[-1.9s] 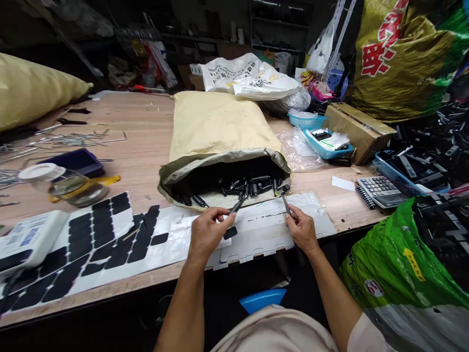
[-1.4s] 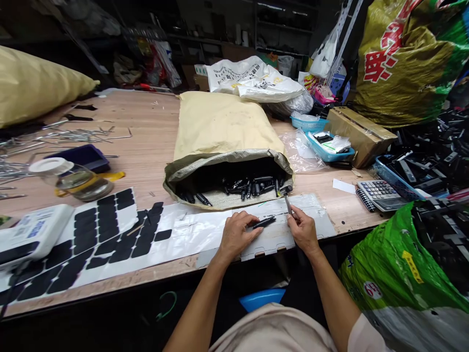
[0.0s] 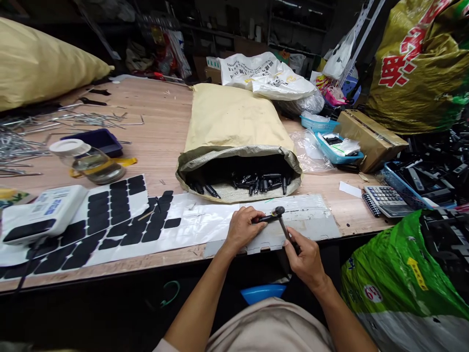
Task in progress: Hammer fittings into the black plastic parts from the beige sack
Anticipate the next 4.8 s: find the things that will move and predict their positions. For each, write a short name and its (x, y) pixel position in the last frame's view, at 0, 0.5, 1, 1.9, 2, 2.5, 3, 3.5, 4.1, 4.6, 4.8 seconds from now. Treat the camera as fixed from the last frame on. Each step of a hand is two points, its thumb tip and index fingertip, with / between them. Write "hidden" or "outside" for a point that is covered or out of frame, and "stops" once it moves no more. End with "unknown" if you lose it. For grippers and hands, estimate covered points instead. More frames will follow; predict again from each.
small hammer: (285, 230) (299, 208) (295, 208) (294, 206) (294, 206) (294, 207) (295, 210) (282, 233) (283, 233) (295, 208) (294, 208)
black plastic part: (265, 219) (267, 218) (282, 280) hidden hidden hidden hidden hidden hidden hidden hidden
black plastic part: hidden hidden hidden (247, 181) (244, 178) (258, 202) (265, 219) stops
left hand: (263, 223)/(264, 219) (264, 222)/(264, 218) (278, 278)/(275, 275) (254, 184)/(251, 187) (250, 177)/(245, 179) (258, 204)/(255, 202) (266, 222)/(267, 216) (265, 222)/(267, 219) (266, 222)/(267, 218) (266, 222)/(266, 219) (269, 225)/(268, 221)
right hand: (288, 241)/(284, 226) (297, 212)/(296, 203) (294, 214)/(292, 205) (294, 214)/(291, 206) (294, 214)/(291, 206) (295, 213)/(291, 205) (294, 219)/(292, 208) (285, 244)/(279, 228) (287, 243)/(282, 227) (294, 213)/(291, 205) (293, 215)/(291, 206)

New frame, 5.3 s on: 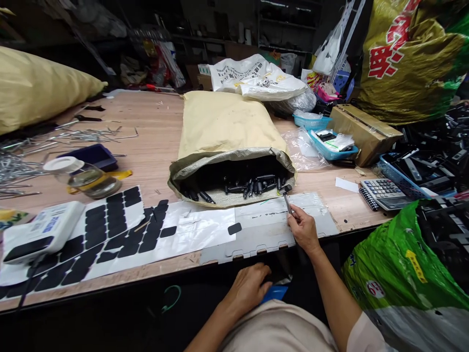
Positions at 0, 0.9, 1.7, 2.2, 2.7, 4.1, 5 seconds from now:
small hammer: (289, 208) (289, 208) (281, 227) (277, 232) (286, 215) (289, 207) (289, 206)
black plastic part: hidden (236, 190) (262, 222) (262, 221) (264, 221) hidden hidden
black plastic part: hidden hidden (205, 197) (205, 197) (205, 197) (205, 197) (262, 221)
left hand: (268, 289)/(273, 279) (239, 193)/(240, 190) (261, 224)/(261, 221) (260, 224)/(260, 222) (261, 223)/(260, 221) (216, 195)/(209, 202) (262, 225)/(259, 219)
right hand: (289, 215)/(286, 206) (289, 215)/(285, 206) (283, 237)/(280, 222) (280, 244)/(274, 227) (288, 226)/(284, 213) (289, 215)/(285, 206) (289, 214)/(286, 205)

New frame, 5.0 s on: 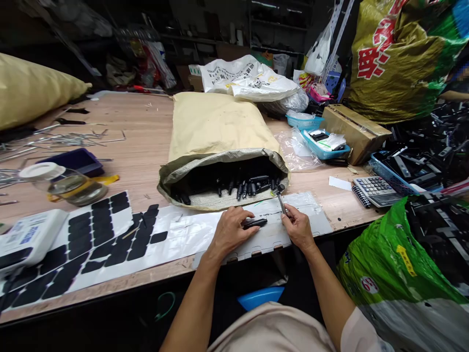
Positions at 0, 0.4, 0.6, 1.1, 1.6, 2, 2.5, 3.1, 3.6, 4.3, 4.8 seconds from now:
small hammer: (283, 206) (276, 228) (273, 232) (268, 235) (274, 231) (287, 206) stops
left hand: (255, 226)/(253, 221) (256, 226)/(256, 221) (254, 225)/(256, 219) (254, 224)/(257, 220) (254, 224)/(257, 219) (256, 228)/(257, 224) (259, 289)/(265, 292) (242, 224)/(245, 221) (201, 192)/(189, 187) (234, 204)/(226, 186) (239, 219)/(232, 216)
right hand: (283, 214)/(280, 205) (277, 236)/(273, 223) (275, 241)/(271, 227) (274, 244)/(267, 230) (278, 238)/(273, 226) (285, 210)/(284, 203) stops

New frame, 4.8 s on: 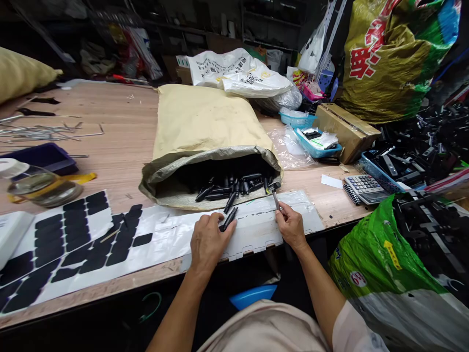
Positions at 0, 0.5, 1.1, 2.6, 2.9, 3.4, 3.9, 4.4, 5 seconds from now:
small hammer: (278, 205) (278, 206) (266, 230) (280, 206) (280, 206) (278, 205) (279, 206) (266, 228) (269, 228)
black plastic part: (229, 219) (250, 221) (248, 220) (271, 283) hidden hidden hidden hidden hidden
black plastic part: (230, 201) (230, 201) (230, 201) (230, 201) (230, 201) (229, 200) (250, 216) stops
left hand: (230, 219)/(223, 216) (243, 226)/(244, 220) (248, 223)/(249, 217) (266, 286)/(269, 283) (259, 286)/(264, 274) (231, 203)/(227, 203) (250, 219)/(250, 214) stops
right hand: (277, 212)/(275, 203) (278, 212)/(276, 203) (271, 241)/(266, 226) (279, 212)/(277, 204) (279, 212)/(277, 204) (279, 212)/(277, 204) (279, 214)/(277, 204) (269, 238)/(263, 224) (272, 237)/(266, 223)

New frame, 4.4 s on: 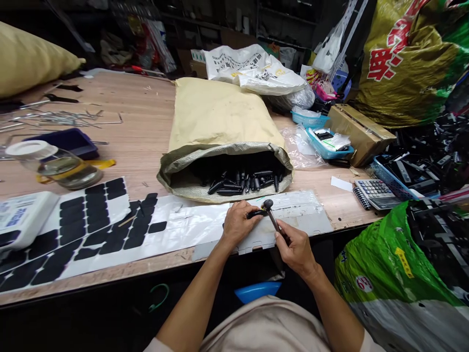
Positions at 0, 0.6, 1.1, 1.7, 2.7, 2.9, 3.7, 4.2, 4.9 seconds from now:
small hammer: (276, 225) (278, 225) (293, 202) (291, 201) (289, 200) (290, 201) (293, 205) (270, 230) (289, 206)
black plastic part: (256, 213) (258, 213) (259, 213) (270, 274) hidden hidden hidden hidden hidden
black plastic part: (228, 193) (228, 193) (228, 193) (228, 193) (229, 194) (229, 194) (260, 216) (254, 215) (261, 216)
left hand: (259, 215)/(260, 210) (259, 215)/(260, 210) (260, 215)/(259, 211) (270, 272)/(266, 284) (226, 195)/(224, 194) (227, 198)/(225, 195) (259, 219)/(259, 213) stops
right hand: (278, 234)/(272, 220) (281, 234)/(276, 219) (291, 205)/(289, 197) (290, 206)/(287, 199) (289, 206)/(286, 200) (289, 206)/(286, 200) (291, 212)/(289, 201) (275, 240)/(268, 225) (288, 214)/(286, 203)

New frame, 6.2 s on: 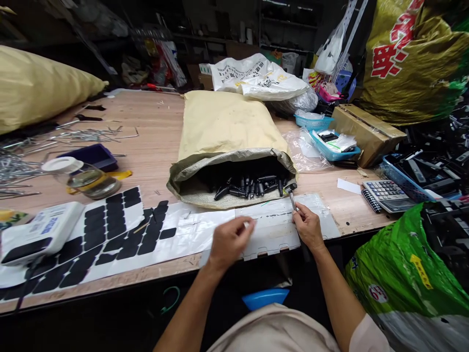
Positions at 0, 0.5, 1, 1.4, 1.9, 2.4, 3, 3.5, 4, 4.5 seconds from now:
small hammer: (294, 205) (293, 206) (296, 206) (277, 232) (280, 231) (293, 210) (289, 210) stops
black plastic part: (222, 193) (227, 199) (264, 220) (259, 220) (261, 219) (263, 219) (280, 301) hidden hidden hidden
black plastic part: hidden hidden hidden hidden hidden hidden (237, 194) (237, 194) (239, 193) (265, 220)
left hand: (252, 223)/(253, 225) (232, 202)/(231, 199) (263, 224)/(262, 217) (261, 222)/(264, 218) (261, 223)/(265, 218) (261, 222)/(264, 218) (276, 306)/(277, 300) (273, 285)/(277, 277) (235, 196)/(239, 191) (262, 223)/(266, 217)
right hand: (293, 211)/(291, 204) (294, 210)/(290, 204) (296, 214)/(293, 204) (282, 243)/(276, 227) (283, 242)/(277, 226) (292, 218)/(289, 207) stops

